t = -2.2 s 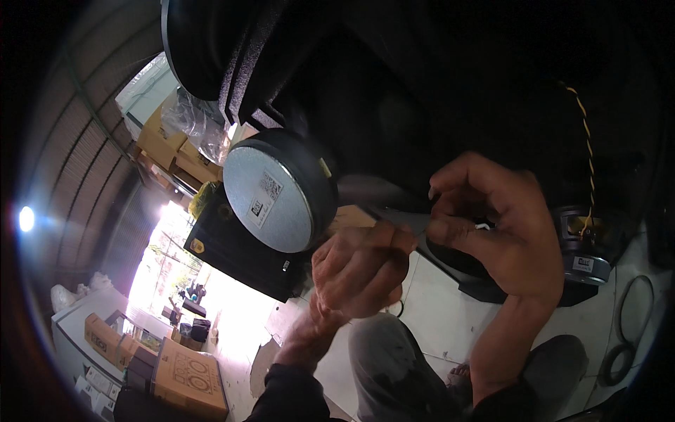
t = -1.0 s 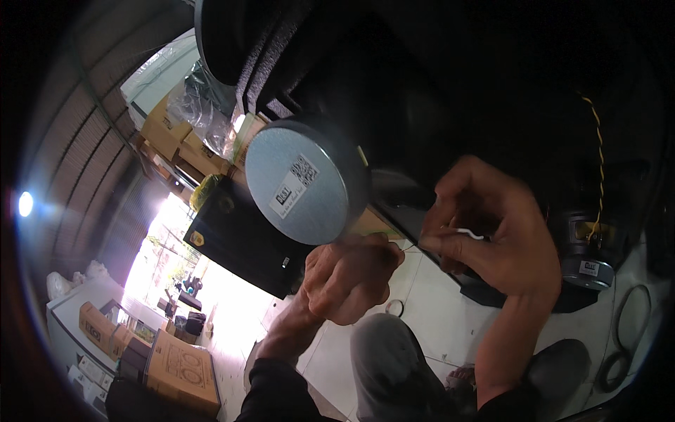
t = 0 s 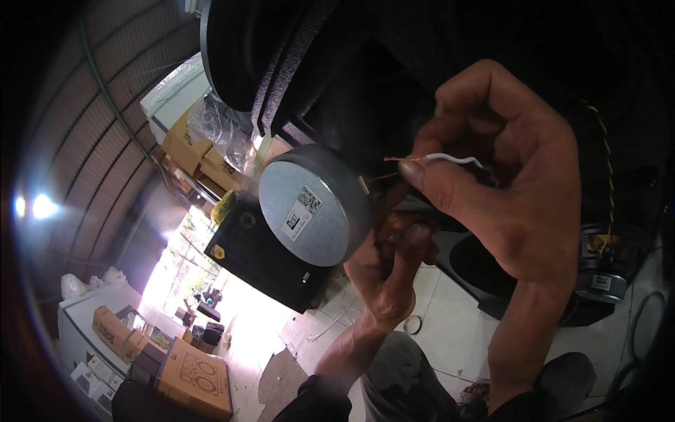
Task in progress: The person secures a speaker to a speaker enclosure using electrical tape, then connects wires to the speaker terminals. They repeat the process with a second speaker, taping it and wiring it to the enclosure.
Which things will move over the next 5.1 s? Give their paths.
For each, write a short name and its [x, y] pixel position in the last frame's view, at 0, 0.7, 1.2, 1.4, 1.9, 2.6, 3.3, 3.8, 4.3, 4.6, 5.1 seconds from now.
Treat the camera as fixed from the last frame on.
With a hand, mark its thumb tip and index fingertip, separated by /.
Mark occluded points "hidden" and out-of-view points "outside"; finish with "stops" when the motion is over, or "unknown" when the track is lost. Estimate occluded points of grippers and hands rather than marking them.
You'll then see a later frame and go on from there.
red and white speaker wire with stripped copper ends: [448, 158] [417, 181] [407, 188] [403, 198] [391, 236] [376, 173] [395, 158] [393, 169] [393, 163] [393, 167] [396, 170]
left hand: [414, 231]/[390, 178] [369, 230]/[405, 177] unknown
right hand: [417, 170]/[432, 116] [413, 179]/[411, 139] [422, 182]/[410, 155] [427, 188]/[404, 165] [402, 228]/[404, 209] [387, 151]/[388, 159] [397, 151]/[397, 154] [380, 154]/[387, 158] [390, 142]/[398, 147] [387, 154]/[393, 155] [397, 164]/[390, 167]

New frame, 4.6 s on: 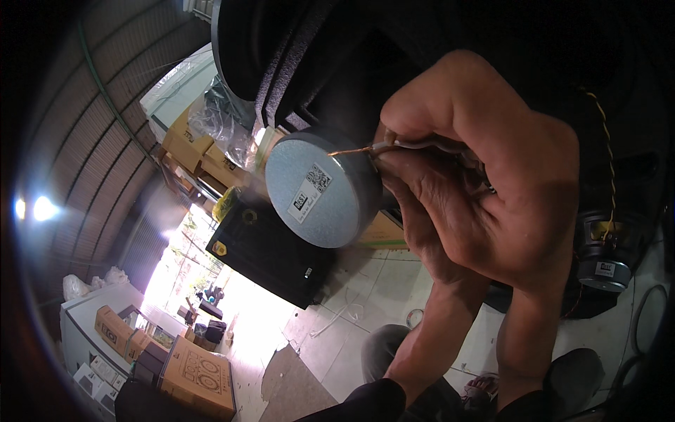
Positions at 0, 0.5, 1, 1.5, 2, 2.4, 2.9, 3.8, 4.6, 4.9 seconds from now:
red and white speaker wire with stripped copper ends: [401, 145] [404, 148] [412, 155] [419, 148] [405, 140] [408, 149] [407, 148] [409, 193] [435, 199] [453, 191]
right hand: [394, 134]/[401, 131] [404, 143]/[398, 143] [426, 134]/[412, 144] [442, 137]/[413, 137] [451, 140]/[413, 132] [427, 146]/[393, 121] [418, 150]/[376, 123] [386, 184]/[407, 183] [379, 195]/[418, 186] [397, 190]/[436, 178]

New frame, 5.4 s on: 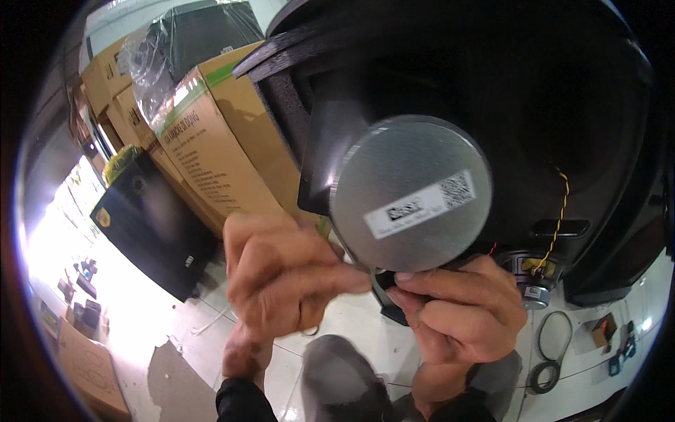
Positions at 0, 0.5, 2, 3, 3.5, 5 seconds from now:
red and white speaker wire with stripped copper ends: [384, 287] [398, 253] [463, 247] [391, 242] [391, 241] [392, 223]
left hand: [370, 278]/[360, 270] [373, 249]/[368, 224] [485, 241]/[483, 230] [407, 214]/[371, 187] [416, 221]/[373, 201] [418, 213]/[373, 197]
right hand: [385, 299]/[424, 316] [393, 255]/[406, 257] [428, 258]/[425, 288] [399, 241]/[395, 262] [393, 246]/[383, 271] [386, 238]/[377, 261]

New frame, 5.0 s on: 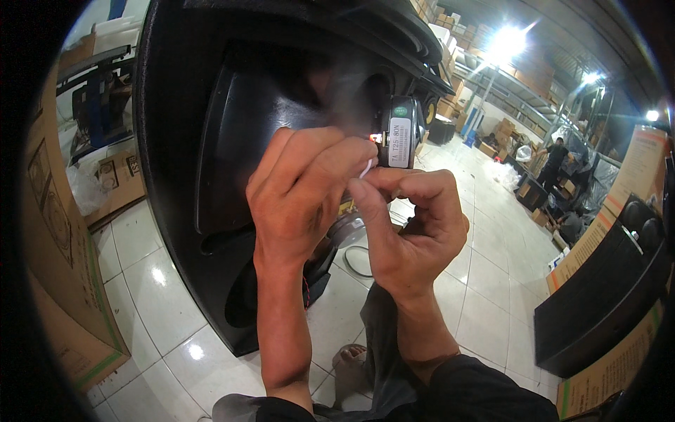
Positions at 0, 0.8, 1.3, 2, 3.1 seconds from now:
red and white speaker wire with stripped copper ends: [366, 169] [363, 164] [356, 152] [359, 170] [363, 165]
left hand: [353, 166]/[366, 148] [345, 164]/[363, 139] [345, 155]/[359, 132] [358, 149]/[371, 122] [366, 143]/[371, 133]
right hand: [357, 186]/[387, 191] [360, 182]/[378, 181] [357, 169]/[374, 168] [381, 154]/[392, 170] [376, 150]/[393, 173]

